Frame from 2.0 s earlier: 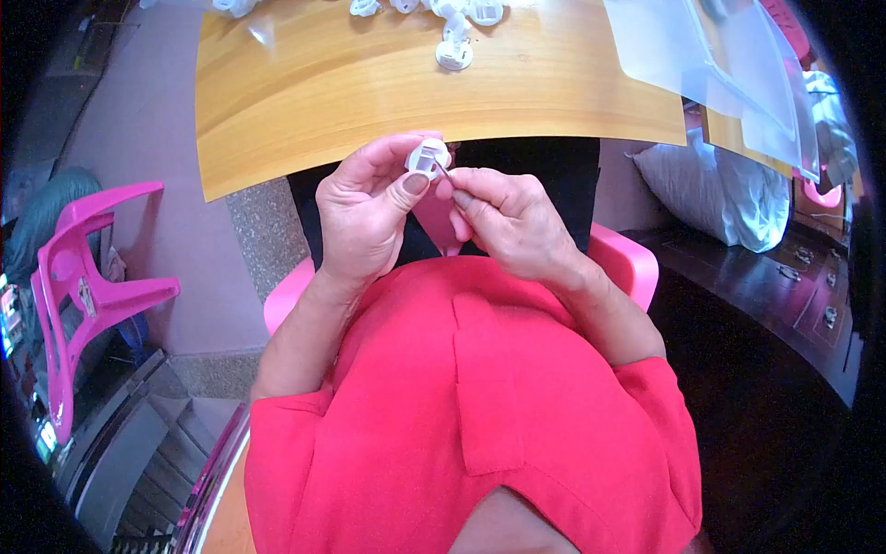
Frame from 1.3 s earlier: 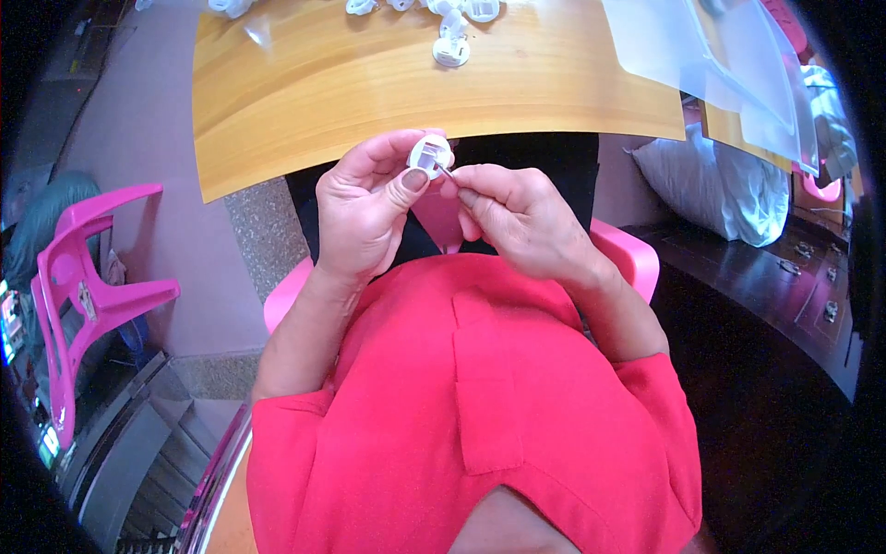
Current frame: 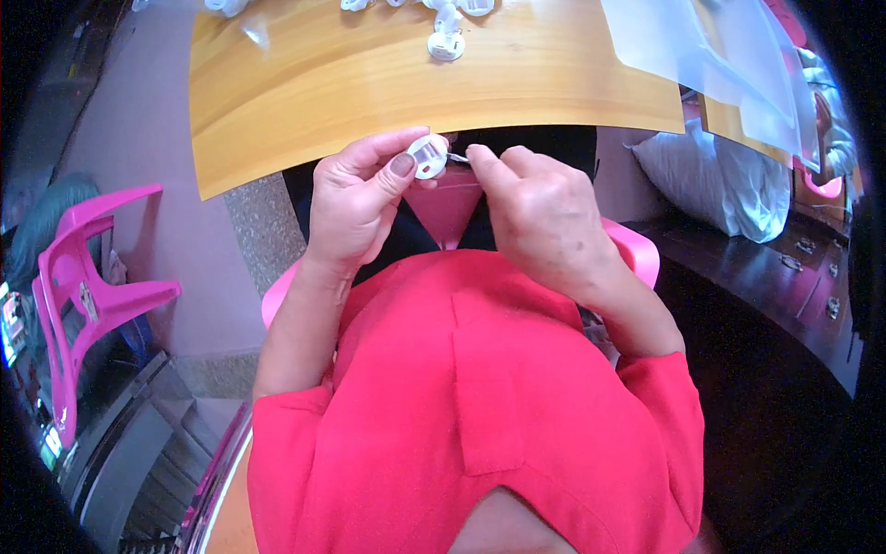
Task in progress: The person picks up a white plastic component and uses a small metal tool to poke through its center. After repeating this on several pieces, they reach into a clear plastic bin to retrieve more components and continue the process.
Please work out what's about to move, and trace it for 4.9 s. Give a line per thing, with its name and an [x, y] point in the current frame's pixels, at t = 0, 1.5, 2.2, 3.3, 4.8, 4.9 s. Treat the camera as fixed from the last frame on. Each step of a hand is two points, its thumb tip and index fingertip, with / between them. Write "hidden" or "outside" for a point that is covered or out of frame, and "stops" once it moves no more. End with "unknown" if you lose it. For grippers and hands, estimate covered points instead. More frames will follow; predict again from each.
small metal screwdriver with clear handle: [461, 159] [451, 185] [444, 178] [576, 234] [475, 157] [479, 157]
round white plastic component: [426, 157] [438, 178] [425, 166] [440, 181] [378, 92] [347, 59]
left hand: [411, 161]/[427, 136] [422, 181]/[442, 156] [405, 161]/[427, 139] [434, 173]/[440, 161] [377, 112]/[378, 85] [341, 66]/[339, 39]
right hand: [501, 192]/[482, 154] [486, 206]/[486, 192] [480, 206]/[473, 195] [452, 209]/[481, 203] [503, 194]/[496, 186] [508, 189]/[497, 184]

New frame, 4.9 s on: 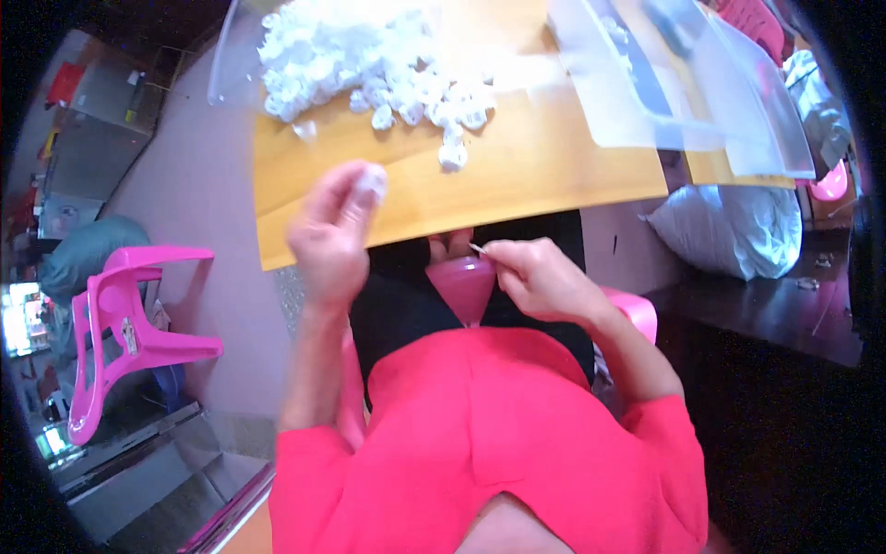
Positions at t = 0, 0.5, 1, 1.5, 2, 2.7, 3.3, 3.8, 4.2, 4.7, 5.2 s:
small metal screwdriver with clear handle: [478, 249] [485, 267] [474, 267] [476, 271] [469, 279] [447, 368] [433, 358] [401, 370] stops
round white plastic component: [453, 157] [453, 157] [435, 131] [411, 210] [427, 352] [420, 373] [391, 370] [379, 377] [378, 375] [384, 371] [385, 369]
left hand: [367, 189]/[364, 167] [432, 136]/[431, 105] [446, 169]/[453, 151] [395, 208]/[403, 190] [391, 338]/[426, 324] [418, 384]/[405, 346] [381, 372]/[387, 343] [366, 377]/[373, 351] [367, 378]/[373, 352] [374, 374]/[380, 348] [376, 372]/[382, 347]
right hand: [503, 274]/[493, 270] [502, 284]/[486, 278] [498, 285]/[482, 277] [496, 290]/[487, 287] [475, 296]/[466, 296] [431, 374]/[422, 369] [440, 370]/[425, 353] [428, 383]/[403, 366] [424, 382]/[400, 366] [435, 375]/[407, 356] [421, 377]/[405, 370]

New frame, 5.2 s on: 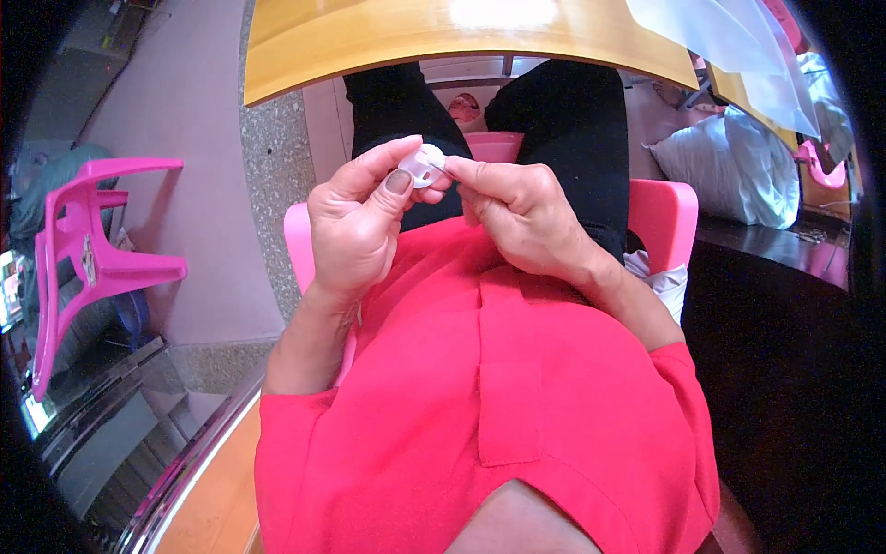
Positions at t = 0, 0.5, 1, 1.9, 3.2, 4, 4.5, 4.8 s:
small metal screwdriver with clear handle: [442, 169] [453, 168] [453, 167] [455, 170] [455, 174] [445, 174] [585, 229] [466, 179]
round white plastic component: [422, 165] [428, 161] [434, 166] [429, 165] [427, 157] [431, 162] [447, 178] [446, 171]
left hand: [406, 176]/[419, 140] [410, 168]/[422, 135] [422, 175]/[429, 141] [410, 164]/[430, 138] [414, 166]/[417, 135] [426, 175]/[425, 142] [441, 182]/[445, 162] [430, 172]/[443, 152]
right hand: [468, 192]/[445, 181] [480, 193]/[455, 173] [479, 193]/[465, 179] [497, 194]/[484, 182] [466, 187]/[453, 203] [465, 197]/[455, 195] [483, 211]/[487, 193] [508, 209]/[495, 185]

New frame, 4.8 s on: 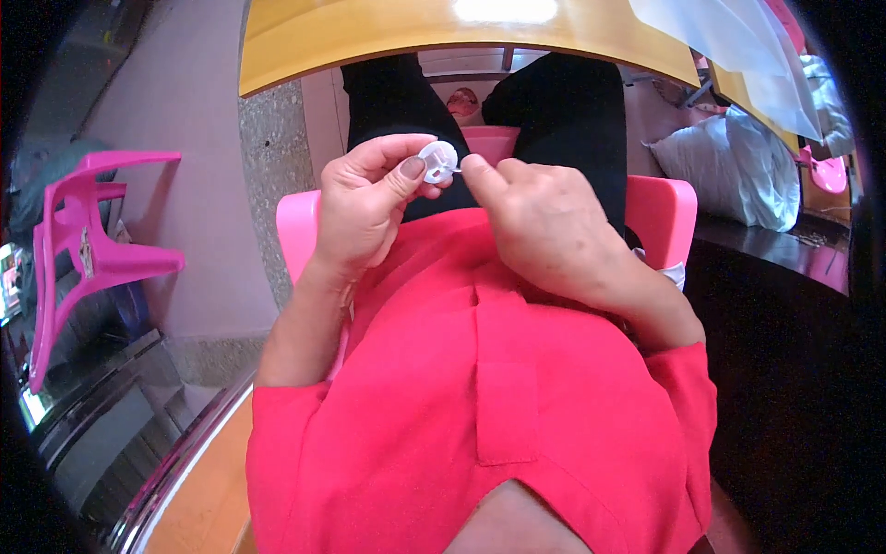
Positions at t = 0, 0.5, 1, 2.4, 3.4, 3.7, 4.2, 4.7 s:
small metal screwdriver with clear handle: [458, 170] [459, 177] [457, 176] [571, 188] [580, 177] [570, 185] [452, 159] [444, 177]
right hand: [500, 202]/[487, 177] [491, 197]/[490, 167] [490, 199]/[491, 168] [465, 184]/[465, 156] [465, 190]/[479, 180] [454, 193]/[474, 183] [484, 186]/[490, 163] [487, 198]/[481, 181]

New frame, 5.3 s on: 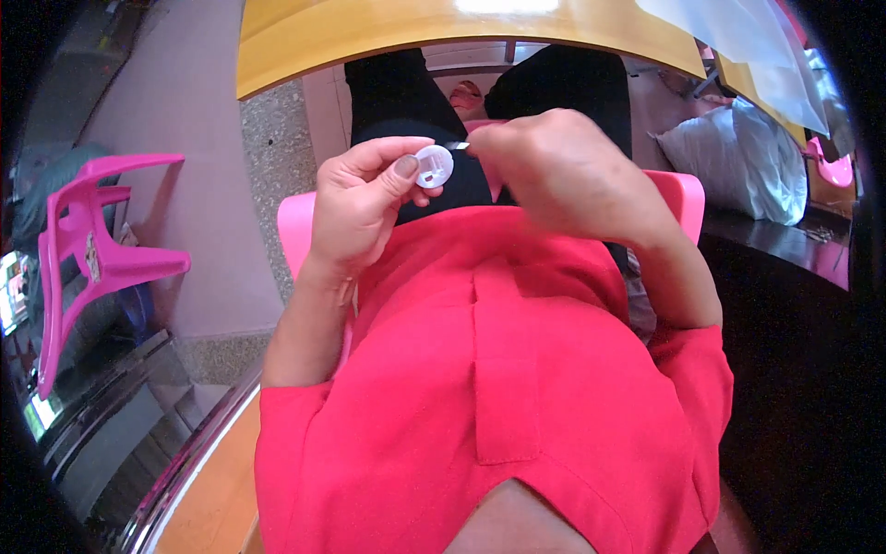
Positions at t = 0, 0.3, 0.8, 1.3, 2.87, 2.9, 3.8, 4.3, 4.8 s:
small metal screwdriver with clear handle: [461, 145] [509, 139] [516, 147] [513, 154] [450, 205] [450, 204] [437, 186] [437, 163] [429, 161]
round white plastic component: [432, 166] [414, 136] hidden hidden hidden hidden hidden hidden hidden
round white plastic component: hidden hidden outside outside [411, 188] [411, 188] [411, 177] [397, 161] [401, 161]
left hand: [414, 164]/[430, 149] [387, 129]/[398, 107] unknown
right hand: [520, 168]/[501, 161] [546, 159]/[537, 154] [549, 170]/[546, 170] [546, 176]/[543, 173] [479, 223]/[444, 183] [479, 221]/[442, 182] [482, 206]/[439, 174] [477, 193]/[439, 150] [481, 194]/[440, 145]

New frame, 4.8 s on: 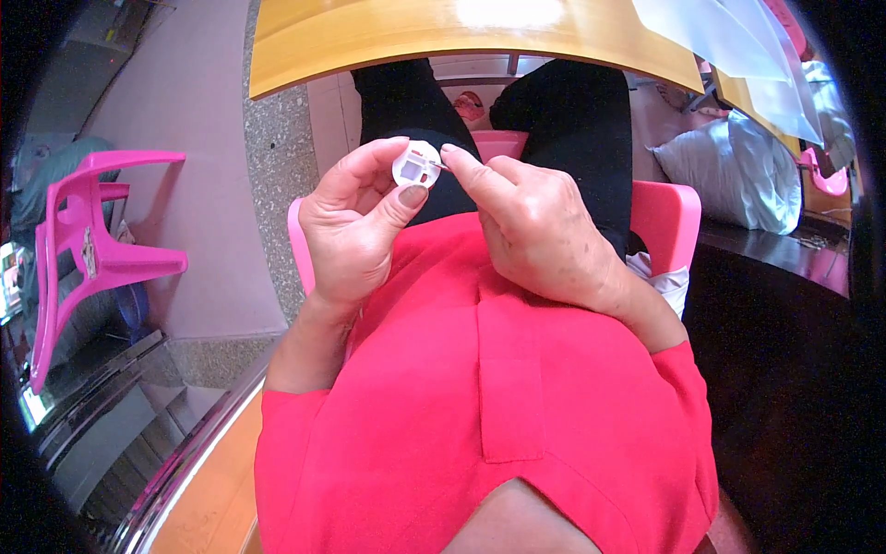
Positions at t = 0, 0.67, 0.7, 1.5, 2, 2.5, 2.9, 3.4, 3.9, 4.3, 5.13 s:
small metal screwdriver with clear handle: [443, 166] [450, 185] [451, 186] [454, 179] [465, 171] [455, 181] [442, 182] [441, 190] [440, 184] [456, 187] [600, 207]
round white plastic component: [417, 165] [432, 187] [433, 188] [435, 177] [432, 166] [427, 164] [426, 168] [426, 174] [430, 173] [433, 182] [431, 182]
left hand: [419, 192]/[402, 142] [430, 205]/[425, 168] [431, 207]/[428, 169] [433, 202]/[425, 157] [439, 192]/[427, 143] [434, 190]/[422, 143] [435, 196]/[423, 151] [438, 198]/[429, 164] [434, 197]/[422, 161] [428, 209]/[424, 163] [435, 209]/[429, 166]
right hand: [491, 199]/[455, 151] [500, 214]/[474, 181] [503, 216]/[475, 185] [492, 207]/[489, 178] [491, 194]/[467, 190] [471, 200]/[446, 201] [466, 207]/[446, 194] [477, 217]/[466, 191] [483, 213]/[470, 179] [502, 214]/[484, 171] [485, 214]/[473, 172]

